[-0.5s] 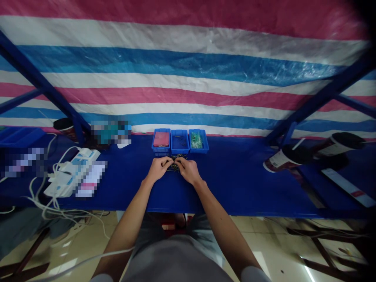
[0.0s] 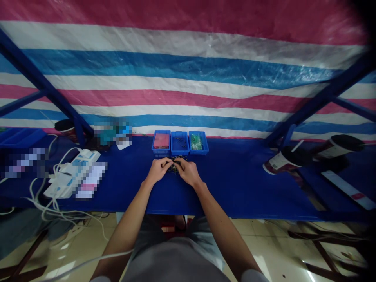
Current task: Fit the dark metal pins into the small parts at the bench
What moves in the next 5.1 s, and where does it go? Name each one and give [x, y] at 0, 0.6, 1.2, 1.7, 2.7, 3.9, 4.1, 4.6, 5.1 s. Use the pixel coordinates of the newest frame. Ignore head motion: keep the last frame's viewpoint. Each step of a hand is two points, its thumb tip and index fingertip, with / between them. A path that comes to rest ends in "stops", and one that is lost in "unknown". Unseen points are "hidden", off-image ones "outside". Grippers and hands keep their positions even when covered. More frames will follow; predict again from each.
dark metal pin: [174, 162] [174, 162] [174, 162] [174, 162] [174, 162] [174, 162] [175, 162] [182, 146] hidden
right hand: [176, 164]/[175, 160] [177, 163]/[174, 164] [176, 164]/[175, 163] [177, 164]/[175, 163] [177, 163]/[176, 163] [177, 163]/[175, 163] [178, 162]/[177, 165] [186, 147]/[185, 147] [196, 162]/[194, 163]

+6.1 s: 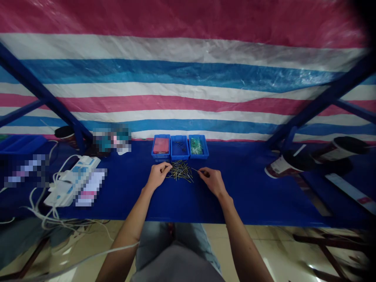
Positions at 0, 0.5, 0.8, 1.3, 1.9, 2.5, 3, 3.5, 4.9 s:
dark metal pin: [195, 170] [177, 163] [177, 165] [177, 168] stops
right hand: [199, 171]/[199, 172] [180, 164]/[179, 165] [181, 166]/[180, 167] [180, 169]/[179, 169] [179, 170]/[177, 169] stops

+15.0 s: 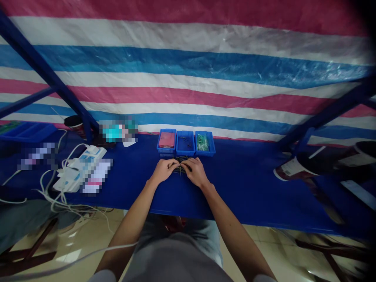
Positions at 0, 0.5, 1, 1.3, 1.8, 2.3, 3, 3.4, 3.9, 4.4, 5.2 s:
dark metal pin: [180, 164] [181, 164] [181, 164] [181, 163] [187, 146] hidden hidden hidden hidden hidden hidden
dark metal pin: hidden hidden hidden hidden hidden hidden [193, 159] [191, 158] [181, 161] stops
right hand: [182, 164]/[180, 164] [183, 163]/[181, 165] [183, 164]/[181, 165] [183, 163]/[183, 167] [191, 148]/[190, 146] [195, 160]/[192, 159] [195, 160]/[192, 161] [195, 158]/[193, 158] [184, 162]/[181, 163] [184, 162]/[182, 163] [182, 164]/[178, 162]

